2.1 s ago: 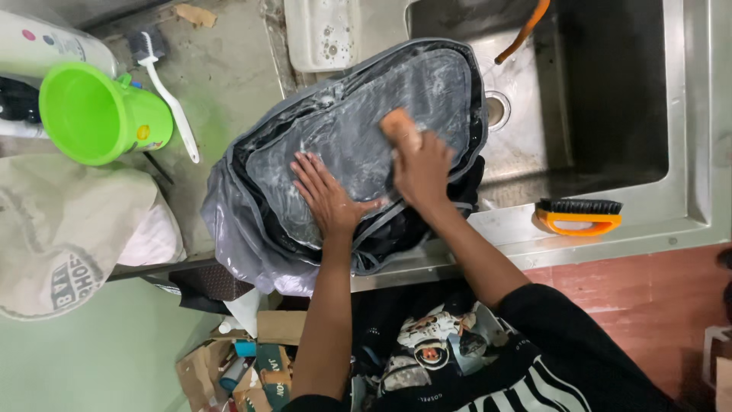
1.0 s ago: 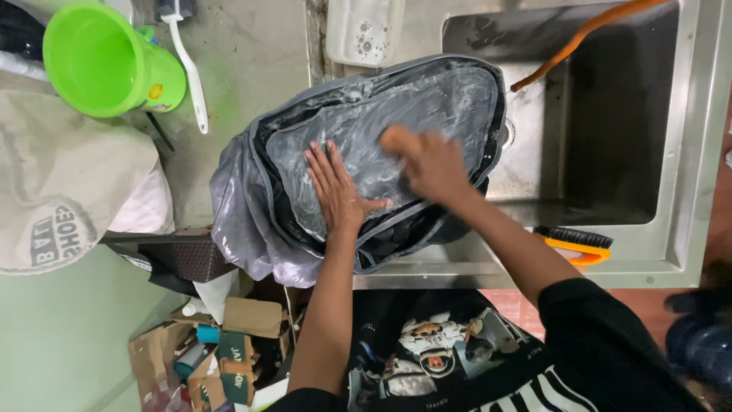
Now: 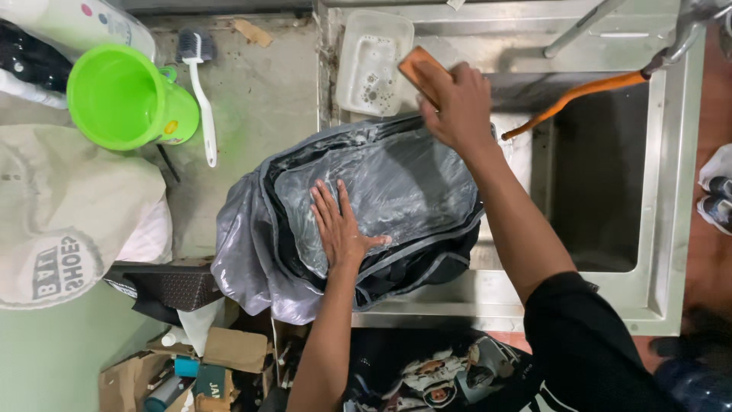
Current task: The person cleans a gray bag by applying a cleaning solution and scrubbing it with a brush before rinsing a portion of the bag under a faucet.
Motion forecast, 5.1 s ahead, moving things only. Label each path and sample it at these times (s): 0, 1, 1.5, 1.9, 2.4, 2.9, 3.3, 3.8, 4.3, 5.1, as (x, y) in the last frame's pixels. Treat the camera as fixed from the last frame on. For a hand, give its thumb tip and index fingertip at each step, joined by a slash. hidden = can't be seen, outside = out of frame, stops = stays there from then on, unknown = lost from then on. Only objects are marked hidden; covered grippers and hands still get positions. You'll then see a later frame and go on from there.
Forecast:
gray fabric bag: (352, 215) (362, 210) (364, 205) (366, 203) (366, 207) (365, 204) (361, 207) stops
small wooden scrub brush: (427, 76) (451, 213) (469, 211) (457, 223) (485, 193) (474, 182) (434, 163) (453, 124) (418, 134) (410, 203)
right hand: (424, 96)/(420, 65) (447, 224)/(462, 201) (467, 214)/(477, 203) (453, 232)/(463, 209) (487, 195)/(499, 180) (470, 184)/(486, 165) (422, 171)/(430, 145) (441, 133)/(449, 118) (409, 146)/(412, 130) (403, 217)/(403, 201)

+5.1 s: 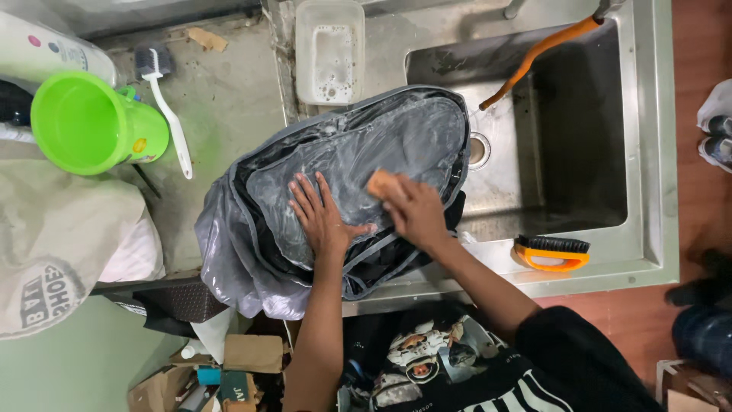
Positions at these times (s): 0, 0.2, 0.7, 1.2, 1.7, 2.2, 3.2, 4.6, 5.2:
gray fabric bag: (335, 200) (336, 201) (337, 202) (355, 198) (331, 227) (332, 236) (335, 227) (330, 234) (330, 240)
small wooden scrub brush: (387, 188) (430, 159) (462, 194) (506, 188) (468, 241) (392, 285) (457, 224) (424, 242) (435, 248)
left hand: (373, 232)/(316, 174) (375, 233)/(317, 174) (383, 257)/(360, 223) (326, 283)/(328, 258) (252, 297)/(246, 285) (397, 303)/(383, 270) (429, 241)/(422, 238) (437, 264)/(431, 258) (436, 267)/(433, 263)
right hand: (382, 202)/(379, 187) (425, 171)/(428, 150) (440, 181)/(452, 191) (474, 190)/(484, 191) (438, 246)/(460, 233) (391, 299)/(399, 277) (455, 244)/(453, 203) (428, 255)/(420, 244) (437, 259)/(422, 252)

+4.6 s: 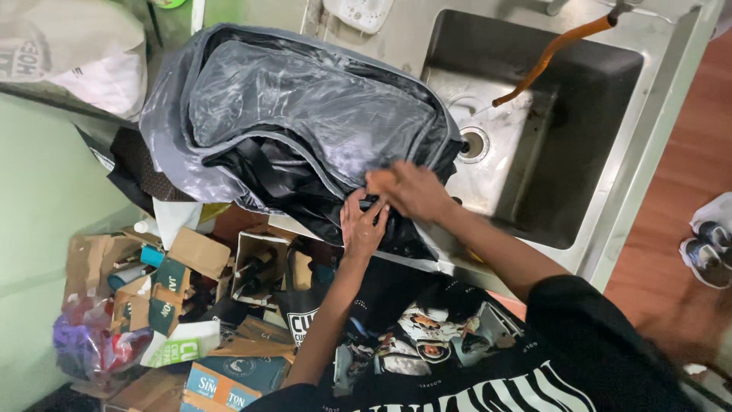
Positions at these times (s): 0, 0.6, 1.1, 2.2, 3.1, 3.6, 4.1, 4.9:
gray fabric bag: (303, 135) (301, 142) (297, 139) (301, 138) (331, 175) (335, 175) (343, 176) (338, 171)
small wooden scrub brush: (384, 182) (391, 191) (445, 146) (426, 115) (435, 236) (438, 175) outside (281, 186)
left hand: (387, 206)/(384, 199) (385, 209)/(384, 204) (385, 209)/(389, 198) (338, 177)/(290, 189) (314, 247)/(275, 229) (307, 223)/(291, 222) (310, 213)/(301, 216) (312, 219)/(296, 211)
right hand: (383, 194)/(380, 182) (389, 202)/(379, 189) (436, 158)/(440, 131) (420, 114)/(425, 105) (441, 236)/(429, 226) (424, 192)/(445, 178) outside (273, 201)/(270, 181)

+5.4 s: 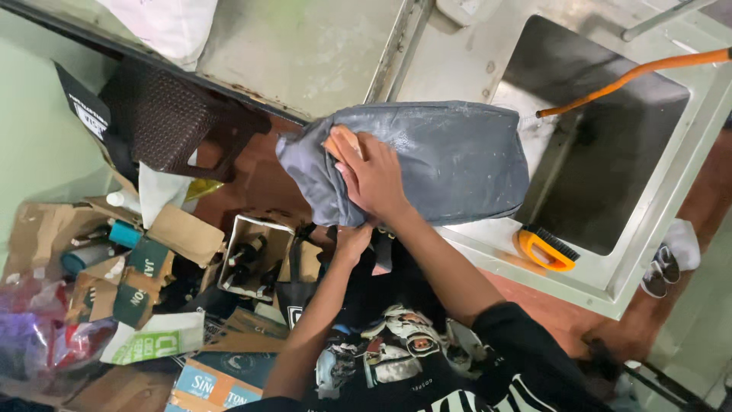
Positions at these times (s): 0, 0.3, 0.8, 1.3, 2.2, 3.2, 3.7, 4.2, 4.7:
gray fabric bag: (406, 162) (404, 160) (410, 158) (422, 156) (417, 157) (411, 163) (404, 163) (416, 161) (420, 162)
small wooden scrub brush: (344, 147) (483, 112) (452, 166) (416, 201) (371, 219) (329, 165) (360, 123) (380, 163) (433, 187)
left hand: (384, 229)/(366, 212) (386, 212)/(363, 214) (393, 220)/(349, 215) (333, 198)/(352, 182) (336, 202)/(347, 195) (358, 201)/(338, 207) (356, 203)/(334, 200) (355, 198)/(326, 199) (255, 207)/(290, 186)
right hand: (337, 163)/(333, 134) (479, 117)/(488, 93) (450, 175)/(445, 168) (407, 215)/(403, 198) (367, 231)/(358, 215) (329, 174)/(322, 163) (359, 140)/(356, 130) (377, 177)/(376, 158) (427, 199)/(426, 183)

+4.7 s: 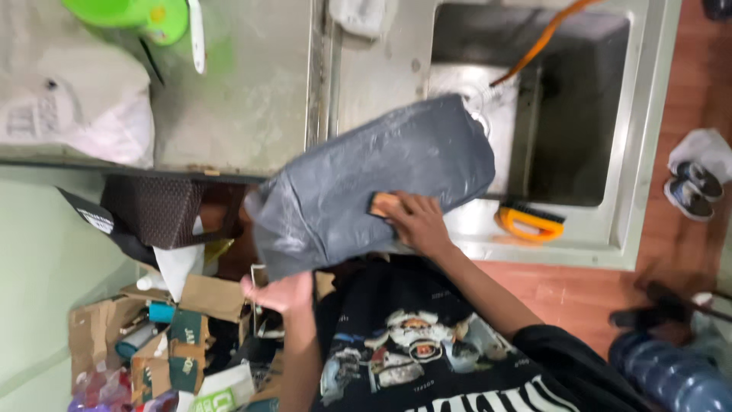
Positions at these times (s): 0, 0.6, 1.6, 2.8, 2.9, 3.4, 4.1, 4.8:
gray fabric bag: (372, 185) (368, 200) (348, 159) (337, 161) (334, 162) (339, 162) (345, 151) (345, 153)
small wooden scrub brush: (388, 206) outside (327, 115) (295, 218) (323, 179) (291, 214) (282, 147) (402, 182)
left hand: (232, 273)/(267, 241) (266, 258)/(265, 235) (308, 202)/(283, 212) (282, 217)/(297, 197) (283, 219)/(298, 196) (277, 222)/(290, 201) (283, 229)/(297, 208) (389, 138)/(341, 79)
right hand: (385, 219)/(379, 205) outside (339, 137)/(324, 112) (309, 231)/(306, 221) (342, 188)/(334, 174) (301, 241)/(295, 212) (289, 175)/(285, 167) (391, 195)/(410, 179)

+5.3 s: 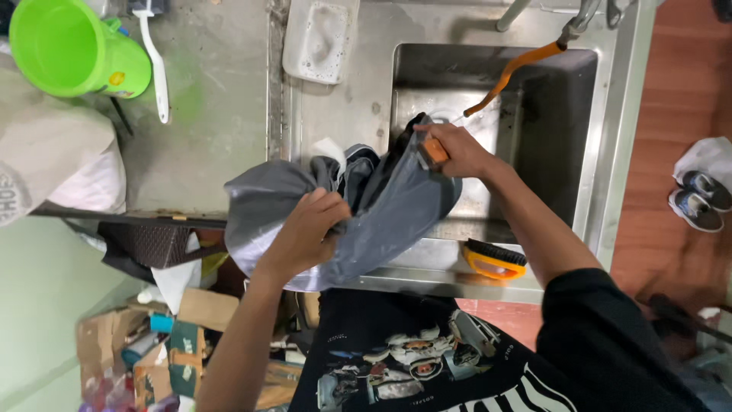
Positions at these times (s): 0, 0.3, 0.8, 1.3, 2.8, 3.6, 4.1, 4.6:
gray fabric bag: (343, 212) (347, 182) (400, 213) (382, 231) (389, 218) (383, 210) (404, 223) (385, 224)
small wooden scrub brush: (431, 152) (481, 171) (499, 309) (455, 317) (557, 287) hidden hidden hidden
orange handled brush with black bristles: (494, 260) (494, 260) (494, 260) (494, 260) (552, 316) (532, 175) (599, 244) (568, 267)
left hand: (334, 230)/(348, 228) (345, 230)/(355, 244) (305, 272)/(291, 281) (342, 318)/(320, 295) (374, 280)/(354, 251) (376, 277)/(351, 245) (366, 284)/(340, 245) (359, 279)/(335, 243)
right hand: (433, 169)/(427, 145) (472, 192)/(466, 159) (499, 280)/(509, 278) (455, 295)/(461, 296) (545, 326)/(537, 325) (488, 195)/(533, 175) (566, 264)/(605, 263) (532, 272)/(569, 272)

